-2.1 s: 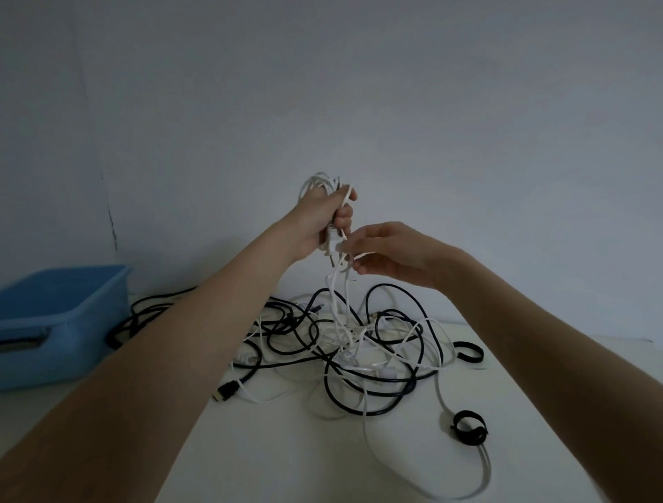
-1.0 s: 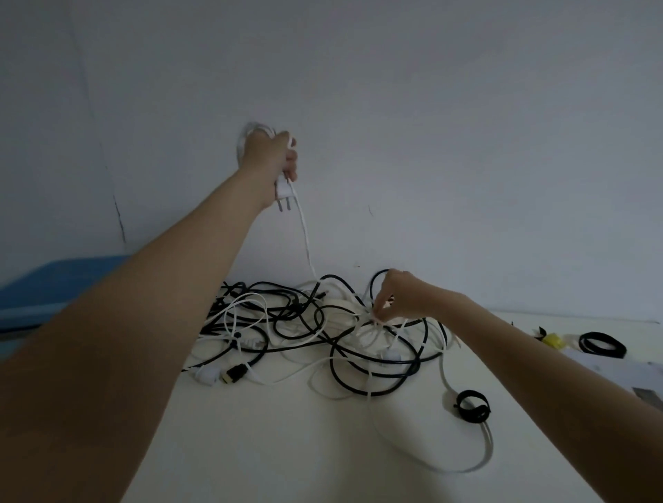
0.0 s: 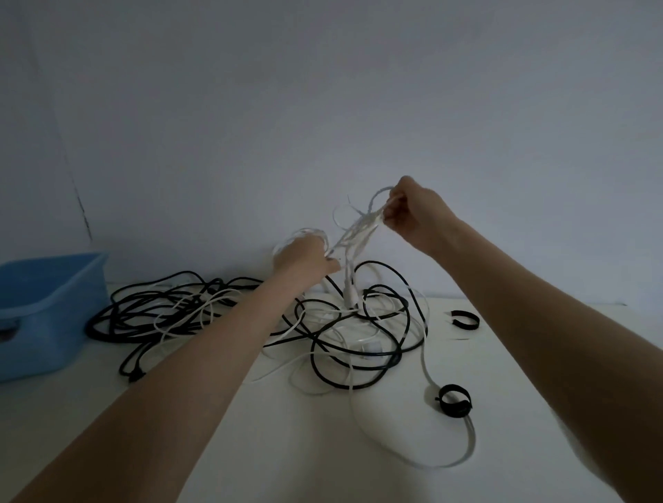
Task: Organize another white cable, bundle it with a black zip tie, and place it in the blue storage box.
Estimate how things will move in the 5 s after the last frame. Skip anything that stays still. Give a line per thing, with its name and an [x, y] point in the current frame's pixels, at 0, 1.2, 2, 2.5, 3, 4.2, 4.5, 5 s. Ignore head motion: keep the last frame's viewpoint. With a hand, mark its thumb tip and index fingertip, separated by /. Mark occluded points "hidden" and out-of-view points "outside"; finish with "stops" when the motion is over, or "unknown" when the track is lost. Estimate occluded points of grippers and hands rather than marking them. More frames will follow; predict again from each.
white power cable with two-pin plug: [337, 244] [310, 286] [307, 275] [307, 297] [335, 267] [314, 236] [325, 217] [294, 268]
left hand: [333, 257]/[319, 262] [312, 282]/[309, 286] [303, 268]/[302, 268] [302, 302]/[300, 315] [332, 266]/[329, 275] [329, 188]/[323, 209] [317, 158]/[308, 191] [323, 235]/[323, 279]
right hand: [393, 196]/[393, 197] [332, 313]/[332, 311] [413, 254]/[424, 259] [335, 309]/[336, 314] [348, 245]/[348, 250] [324, 268]/[330, 218] [322, 275]/[332, 296] [382, 220]/[402, 212]

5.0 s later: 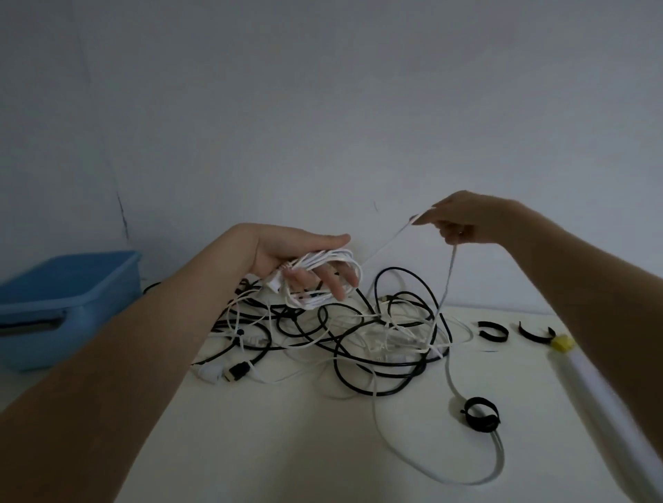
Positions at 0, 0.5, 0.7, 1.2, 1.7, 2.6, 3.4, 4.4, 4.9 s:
white power cable with two-pin plug: [321, 272] [326, 247] [328, 249] [341, 257] [346, 251] [334, 281] [336, 256] [349, 269] [342, 211]
left hand: [351, 240]/[350, 284] [325, 217]/[344, 230] [332, 218]/[350, 228] [354, 217]/[364, 231] [358, 219]/[380, 243] [364, 259]/[359, 272] [350, 209]/[350, 230] [393, 246]/[407, 264] [370, 204]/[370, 164]
right hand: [410, 227]/[431, 219] [358, 212]/[347, 229] [350, 218]/[353, 238] [354, 217]/[373, 232] [366, 223]/[369, 223] [435, 192]/[444, 194] [387, 201]/[392, 221] [373, 238]/[405, 231] [363, 310]/[375, 306]

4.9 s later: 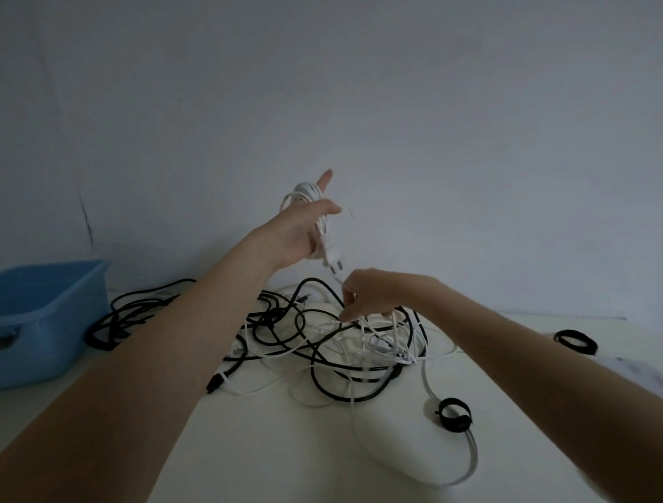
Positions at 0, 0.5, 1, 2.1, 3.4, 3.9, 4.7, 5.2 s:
white power cable with two-pin plug: [316, 218] [339, 298] [331, 224] [321, 272] [332, 226] [309, 197] [311, 234] [295, 226]
left hand: [343, 210]/[342, 171] [376, 292]/[385, 290] [362, 193]/[379, 161] [351, 246]/[368, 246] [362, 193]/[383, 195] [334, 152]/[337, 142] [349, 248]/[339, 258] [320, 233]/[314, 250]
right hand: [339, 316]/[351, 312] [351, 249]/[375, 248] [359, 224]/[370, 256] [366, 237]/[376, 249] [380, 271]/[376, 280] [402, 243]/[407, 265] [381, 251]/[409, 265] [392, 212]/[405, 228]

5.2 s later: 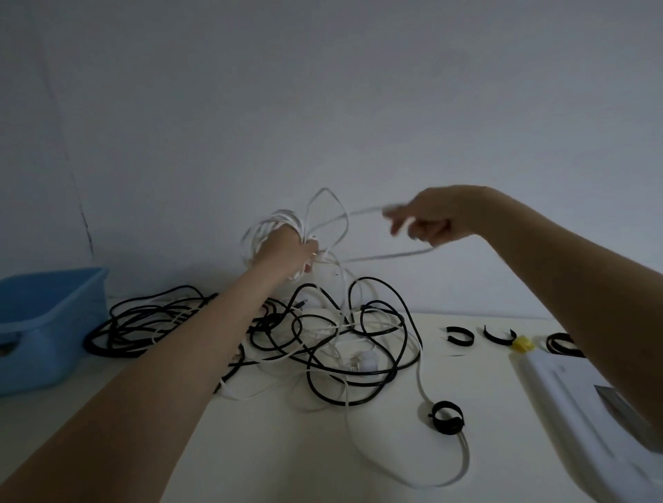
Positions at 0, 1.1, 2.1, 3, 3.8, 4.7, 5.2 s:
white power cable with two-pin plug: [290, 233] [280, 224] [277, 248] [301, 253] [286, 251] [289, 236] [239, 264]
left hand: [314, 240]/[309, 256] [302, 225]/[303, 247] [293, 246]/[291, 270] [321, 247]/[329, 265] [296, 242]/[304, 254] [294, 227]/[306, 238] [250, 261]/[257, 274]
right hand: [384, 219]/[397, 234] [350, 247]/[345, 270] [366, 248]/[372, 264] [317, 251]/[328, 254] [373, 268]/[366, 256] [331, 262]/[330, 271] [470, 217]/[456, 214]

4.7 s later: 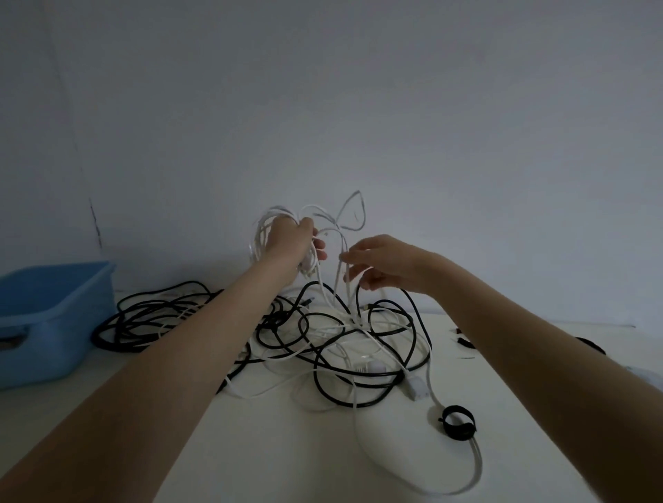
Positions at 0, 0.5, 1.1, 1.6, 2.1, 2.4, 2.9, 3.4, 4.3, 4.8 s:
white power cable with two-pin plug: [298, 233] [247, 261] [311, 232] [307, 227] [232, 197] [291, 240] [285, 263] [298, 243] [292, 234] [336, 241]
left hand: [304, 224]/[315, 235] [258, 258]/[265, 271] [319, 206]/[318, 221] [313, 198]/[306, 212] [224, 170]/[220, 179] [298, 203]/[291, 214] [300, 218]/[287, 238] [319, 212]/[315, 221] [293, 180]/[323, 202] [361, 190]/[396, 209]
right hand: [341, 260]/[340, 270] [485, 216]/[470, 213] [356, 282]/[355, 272] [372, 234]/[357, 212] [428, 273]/[432, 275] [349, 277]/[350, 243] [419, 230]/[414, 222] [359, 257]/[342, 240] [357, 270]/[352, 271] [333, 208]/[314, 222]

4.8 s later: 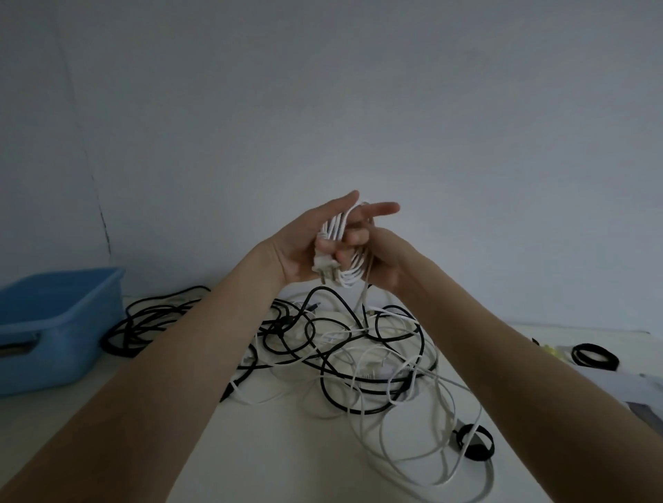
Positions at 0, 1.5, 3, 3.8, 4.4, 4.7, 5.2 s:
white power cable with two-pin plug: [342, 247] [334, 224] [338, 286] [339, 219] [336, 288] [375, 269] [370, 263]
left hand: [368, 197]/[403, 215] [340, 174]/[337, 176] [376, 256]/[387, 277] [370, 185]/[370, 153] [384, 267]/[409, 279] [398, 258]/[431, 262] [377, 221]/[382, 235]
right hand: [339, 214]/[320, 227] [351, 268]/[363, 285] [361, 281]/[375, 283] [366, 290]/[373, 289] [367, 257]/[372, 262] [383, 238]/[365, 258] [376, 212]/[377, 237]

